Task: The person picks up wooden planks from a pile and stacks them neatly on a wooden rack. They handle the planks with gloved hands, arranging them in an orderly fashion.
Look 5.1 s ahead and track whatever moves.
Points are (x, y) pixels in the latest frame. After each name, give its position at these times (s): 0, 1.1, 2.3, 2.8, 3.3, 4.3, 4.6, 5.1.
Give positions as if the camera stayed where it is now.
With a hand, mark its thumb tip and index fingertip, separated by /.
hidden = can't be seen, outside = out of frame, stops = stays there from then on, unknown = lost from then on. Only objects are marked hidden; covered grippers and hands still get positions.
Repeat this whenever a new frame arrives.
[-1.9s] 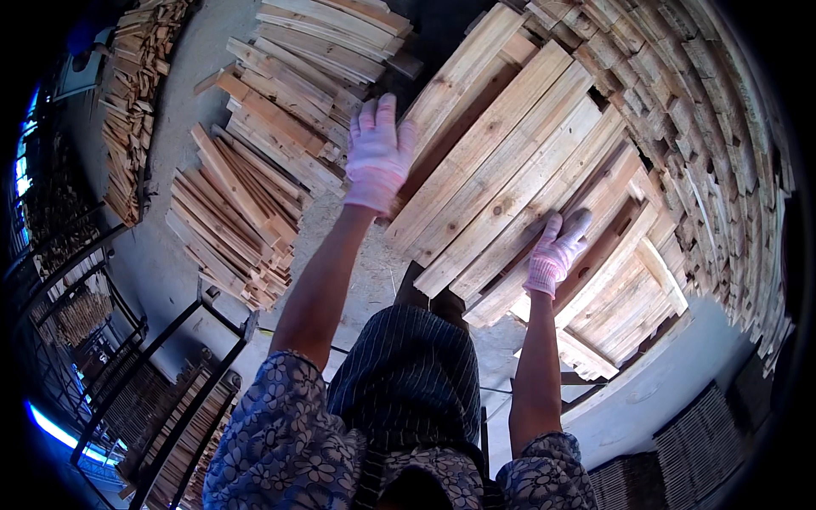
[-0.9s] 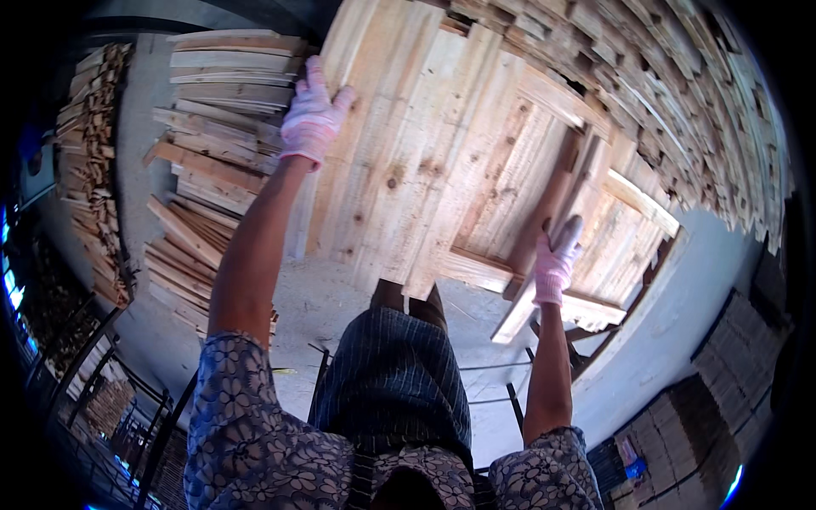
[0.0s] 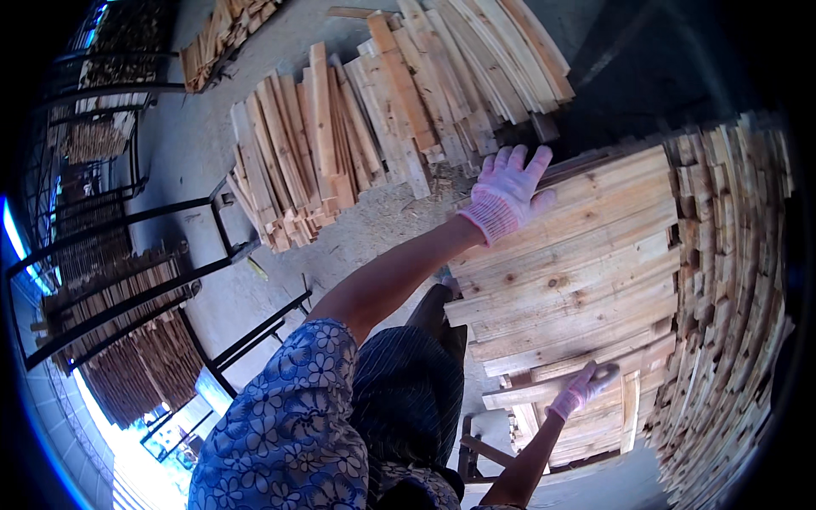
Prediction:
light wooden plank: (580, 380) hidden hidden hidden (574, 340) hidden hidden hidden
bundle of narrow wooden planks: hidden (274, 164) (291, 214) (447, 262) (579, 434) hidden hidden hidden
pale knotted wooden plank: hidden hidden hidden hidden hidden (572, 423) (578, 404) (581, 389)
left hand: (557, 201)/(548, 156) (251, 179)/(255, 188) (281, 234)/(303, 236) (377, 296)/(402, 256) (560, 431)/(562, 405) (593, 369)/(624, 357) (589, 366)/(619, 353) (579, 362)/(609, 351)
right hand: (596, 363)/(615, 365) (309, 177)/(332, 166) (288, 234)/(307, 219) (390, 329)/(424, 301) (567, 453)/(577, 449) (576, 412)/(604, 416) (592, 376)/(618, 389) (607, 357)/(628, 374)

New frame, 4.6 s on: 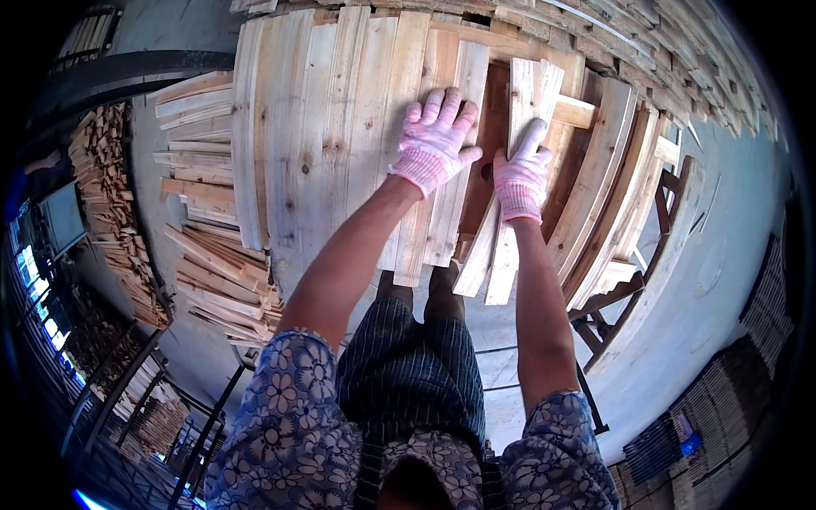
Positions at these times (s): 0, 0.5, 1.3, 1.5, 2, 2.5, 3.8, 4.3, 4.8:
pale flat wooden plank: (505, 178) (485, 159) stops
pale knotted wooden plank: (525, 185) (496, 173) (522, 164) (515, 162) stops
pair of knotted wooden planks: (595, 178) (595, 178) (595, 178) (595, 178) (595, 178) (585, 188) (576, 185) stops
tan knotted wooden plank: (625, 204) (625, 204) (625, 204) (625, 204) (625, 204) (614, 204) (591, 195) (592, 185) (589, 181)
left hand: (469, 150)/(466, 105) (453, 162)/(455, 118) (458, 168)/(460, 122) (478, 199)/(481, 151) (474, 191)/(475, 146) (590, 210)/(562, 164) (488, 191)/(471, 153) (479, 207)/(460, 155) (481, 204)/(460, 153)
right hand: (500, 150)/(544, 123) (471, 123)/(524, 101) (520, 120)/(538, 104) (510, 117)/(525, 101) (501, 114)/(509, 96) (589, 203)/(614, 204) (575, 189)/(600, 170) (584, 178)/(598, 158) (604, 196)/(632, 183)

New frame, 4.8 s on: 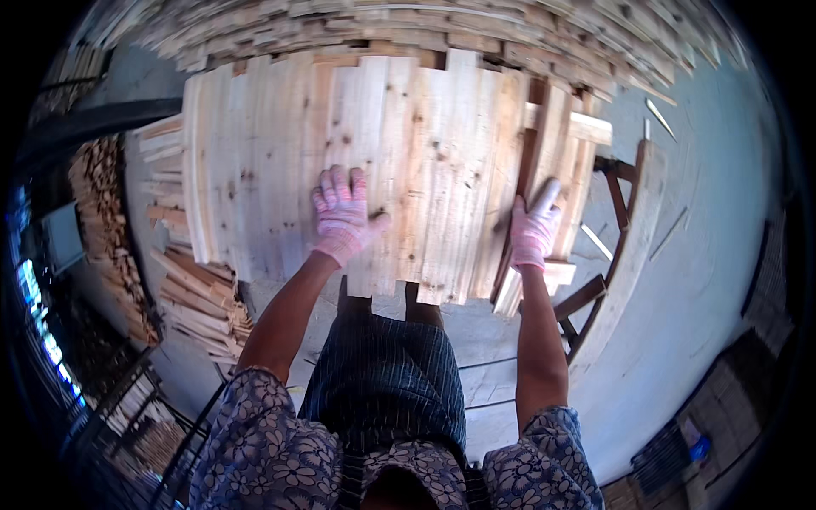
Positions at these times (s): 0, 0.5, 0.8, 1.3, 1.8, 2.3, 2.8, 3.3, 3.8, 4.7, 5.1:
small stack of pale wooden slats: (538, 198) (400, 166) (411, 154) (489, 134) (474, 148) (363, 110) (266, 66) (235, 81) (309, 68) stops
small stack of reddish wooden planks: hidden (182, 277) (182, 277) (188, 276) (175, 286) (173, 237) (257, 207) (229, 227) (257, 264) (249, 293) (345, 292)
left hand: (384, 218)/(356, 171) (354, 205)/(335, 181) (238, 290)/(238, 287) (214, 267)/(199, 281) (195, 294)/(199, 292) (243, 328)/(235, 302) (335, 285)/(295, 268) (285, 252)/(250, 243) (285, 265)/(284, 257) (261, 290)/(263, 278) (364, 300)/(376, 285)
right hand: (521, 198)/(555, 180) (397, 198)/(410, 152) (406, 183)/(415, 146) (454, 164)/(465, 126) (440, 182)/(455, 146) (353, 146)/(334, 105) (289, 77)/(263, 58) (241, 117)/(217, 106) (198, 188)/(200, 180) (223, 190)/(207, 175) (457, 173)/(480, 144)

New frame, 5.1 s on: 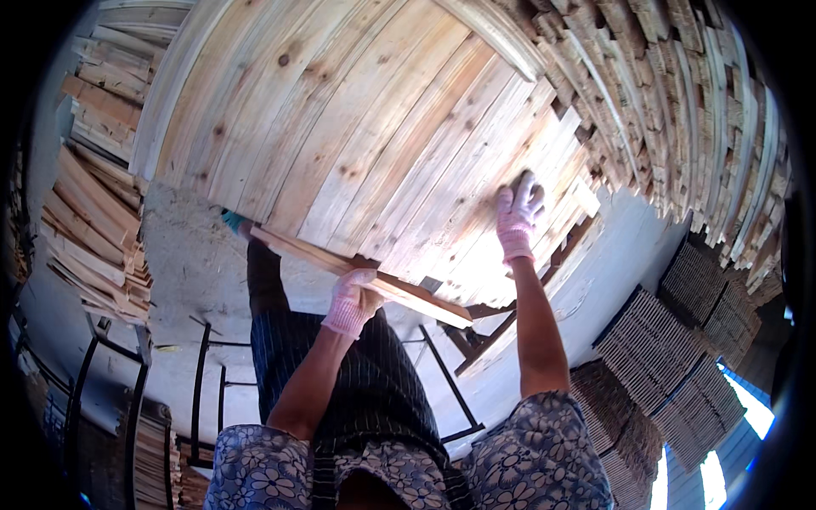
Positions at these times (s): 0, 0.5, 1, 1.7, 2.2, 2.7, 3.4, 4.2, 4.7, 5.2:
small stack of pale wooden slats: (491, 28) (491, 28) (491, 28) outside outside hidden hidden hidden hidden hidden
small stack of reddish wooden planks: (361, 277) (305, 284) (227, 160) (248, 177) (203, 197) hidden hidden hidden hidden hidden
bundle of wide wooden planks: hidden hidden hidden hidden hidden (84, 262) (97, 287) (94, 284) (122, 288) (137, 283)
left hand: (363, 284)/(369, 266) (346, 308)/(350, 273) (256, 214)/(230, 188) (294, 127)/(271, 96) (296, 120)/(273, 100) (124, 306)/(125, 308) (114, 300)/(130, 299) (105, 301)/(135, 300) (135, 305)/(149, 276) (146, 298)/(159, 269)
right hand: (502, 190)/(528, 176) (391, 333)/(384, 279) (299, 191)/(289, 156) (444, 4)/outside (437, 3)/outside (128, 275)/(116, 257) (102, 286)/(85, 263) (88, 291)/(87, 248) (115, 300)/(119, 262) (126, 271)/(135, 244)

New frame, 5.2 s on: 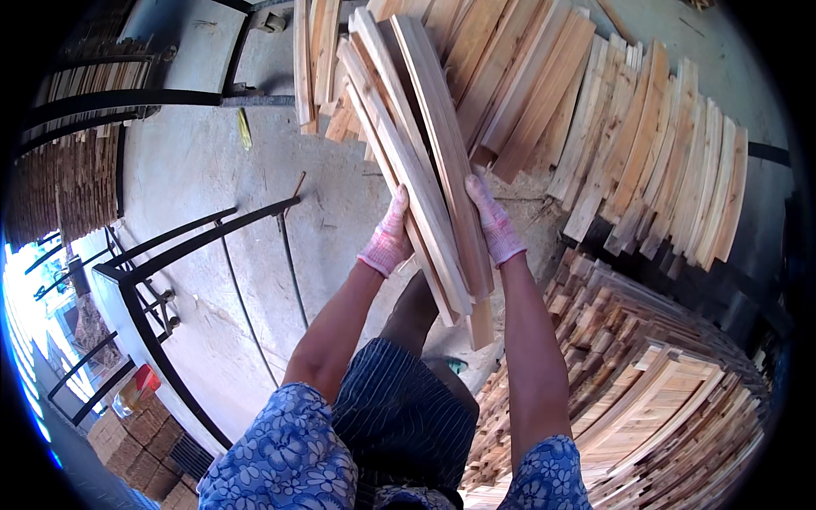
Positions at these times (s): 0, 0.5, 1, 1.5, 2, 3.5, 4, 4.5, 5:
bundle of wide wooden planks: (421, 172) (493, 327) (613, 468) (613, 439) hidden hidden hidden hidden hidden
smooth tan wooden plank: hidden hidden hidden hidden (483, 494) (509, 484) stops
pair of pale wooden slats: hidden hidden hidden hidden hidden (550, 469) (547, 470) (545, 477) outside
left hand: (394, 186)/(421, 190) (435, 363)/(436, 319) (610, 491)/(634, 433) (589, 418)/(638, 380) (553, 485)/(584, 463) (509, 493)/(524, 486) (529, 474)/(556, 464) (530, 479)/(558, 473) outside/(515, 506)
right hand: (467, 182)/(472, 167) (483, 411)/(506, 350) (592, 486)/(592, 463) (590, 456)/(580, 462) (506, 502)/(509, 507) (485, 495)/(494, 504) (496, 492)/(504, 497) (495, 491)/(500, 496) (484, 490)/(494, 491)

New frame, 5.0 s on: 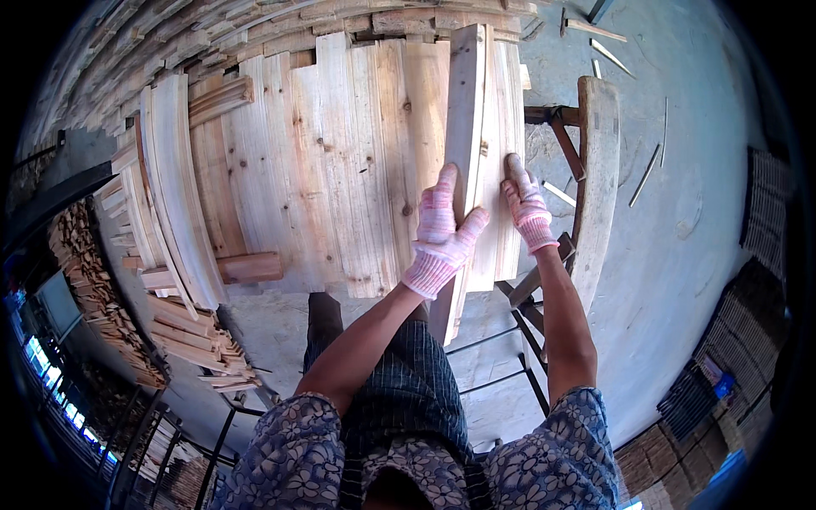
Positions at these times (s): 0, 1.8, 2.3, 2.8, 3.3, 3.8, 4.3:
bunch of whitish wooden planks: (507, 166) (507, 174) (506, 159) (479, 147) stops
pair of pale wooden slats: (462, 185) (269, 277) (401, 302) (399, 287) (377, 263) (375, 264) (389, 268)
long bark-edged wooden plank: (153, 217) (153, 217) (153, 217) (153, 217) (146, 255) (150, 215) (198, 256)
left hand: (482, 214)/(443, 166) (271, 265)/(273, 255) (403, 298)/(416, 286) (427, 314)/(422, 290) (178, 267)/(158, 264) (182, 232)/(159, 219) (249, 292)/(231, 253)
right hand: (506, 183)/(510, 157) (493, 153)/(506, 127) (501, 152)/(517, 125) (453, 306)/(419, 282) (397, 270)/(366, 252) (341, 272)/(308, 256) (325, 277)/(309, 241)

